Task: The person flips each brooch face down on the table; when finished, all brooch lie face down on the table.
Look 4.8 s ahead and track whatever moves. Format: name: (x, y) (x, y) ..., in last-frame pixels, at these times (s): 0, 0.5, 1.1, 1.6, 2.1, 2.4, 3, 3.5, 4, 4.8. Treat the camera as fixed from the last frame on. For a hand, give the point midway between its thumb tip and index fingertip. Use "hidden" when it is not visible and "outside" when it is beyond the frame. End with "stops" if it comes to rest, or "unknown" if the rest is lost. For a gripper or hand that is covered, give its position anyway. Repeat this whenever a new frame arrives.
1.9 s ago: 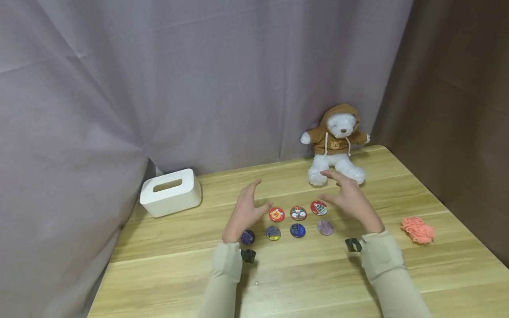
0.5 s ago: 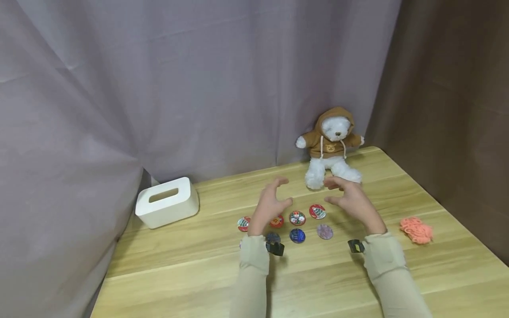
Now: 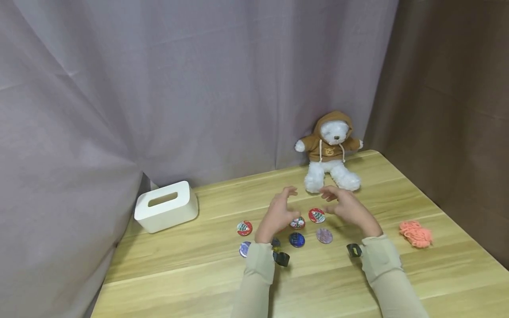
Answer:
left hand: (305, 200) (314, 204) (322, 215) (321, 219) (320, 221) (319, 221) (318, 218) (317, 212) (318, 212) (317, 220)
right hand: (329, 199) (329, 205) (328, 214) (327, 218) (328, 218) (328, 219) (327, 217) (328, 209) stops

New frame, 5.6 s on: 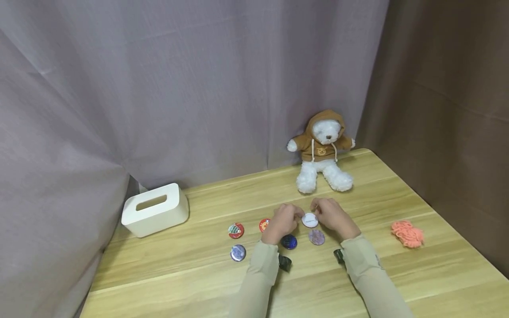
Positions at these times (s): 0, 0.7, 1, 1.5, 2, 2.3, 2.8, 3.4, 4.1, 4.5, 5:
left hand: (307, 217) (299, 209) (298, 203) (291, 202) (285, 214) (288, 219) (290, 224) (289, 225) (290, 219) (290, 216) (290, 214)
right hand: (324, 211) (320, 207) (315, 203) (303, 204) (299, 211) (299, 219) (300, 225) (299, 225) (300, 217) (300, 213) (302, 212)

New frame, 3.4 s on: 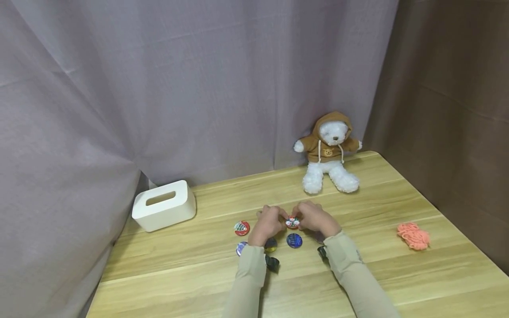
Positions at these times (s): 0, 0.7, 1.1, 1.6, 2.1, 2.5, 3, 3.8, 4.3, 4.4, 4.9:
left hand: (294, 224) (295, 219) (296, 215) (295, 214) (297, 221) (298, 223) (297, 223) (287, 208) (275, 210) (273, 213) (273, 222)
right hand: (305, 224) (305, 216) (305, 213) (307, 212) (305, 216) (305, 218) (305, 220) (299, 209) (288, 214) (286, 216) (285, 224)

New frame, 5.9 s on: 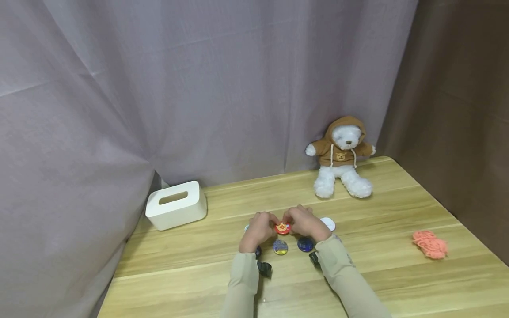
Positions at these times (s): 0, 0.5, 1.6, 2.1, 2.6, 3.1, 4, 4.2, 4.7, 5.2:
left hand: (286, 229) (285, 227) (283, 221) (282, 222) (282, 225) (283, 227) (280, 217) (275, 214) (269, 216) (258, 221)
right hand: (296, 229) (295, 225) (292, 217) (293, 221) (291, 224) (291, 226) (286, 217) (283, 215) (274, 218) (265, 224)

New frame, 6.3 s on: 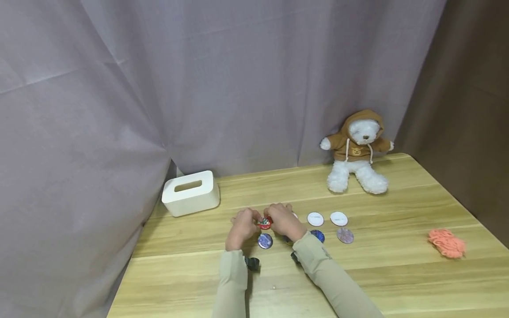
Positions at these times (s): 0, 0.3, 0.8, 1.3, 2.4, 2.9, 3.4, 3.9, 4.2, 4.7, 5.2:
left hand: (269, 225) (268, 225) (271, 220) (275, 217) (274, 222) (275, 215) (276, 210) (272, 219) (270, 231) (272, 240) (271, 242)
right hand: (278, 224) (278, 224) (280, 217) (283, 215) (287, 221) (283, 214) (280, 212) (281, 227) (282, 232) (281, 241) (282, 241)

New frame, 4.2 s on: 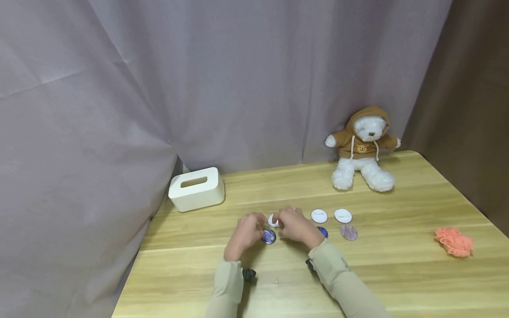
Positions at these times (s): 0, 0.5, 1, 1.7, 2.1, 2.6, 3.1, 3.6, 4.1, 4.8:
left hand: (273, 227) (275, 237) (274, 238) (276, 232) (278, 230) (280, 232) (279, 233) (281, 232) (294, 230) (299, 238)
right hand: (285, 229) (283, 237) (284, 237) (287, 231) (288, 227) (290, 233) (292, 233) (294, 230) (304, 231) (313, 238)

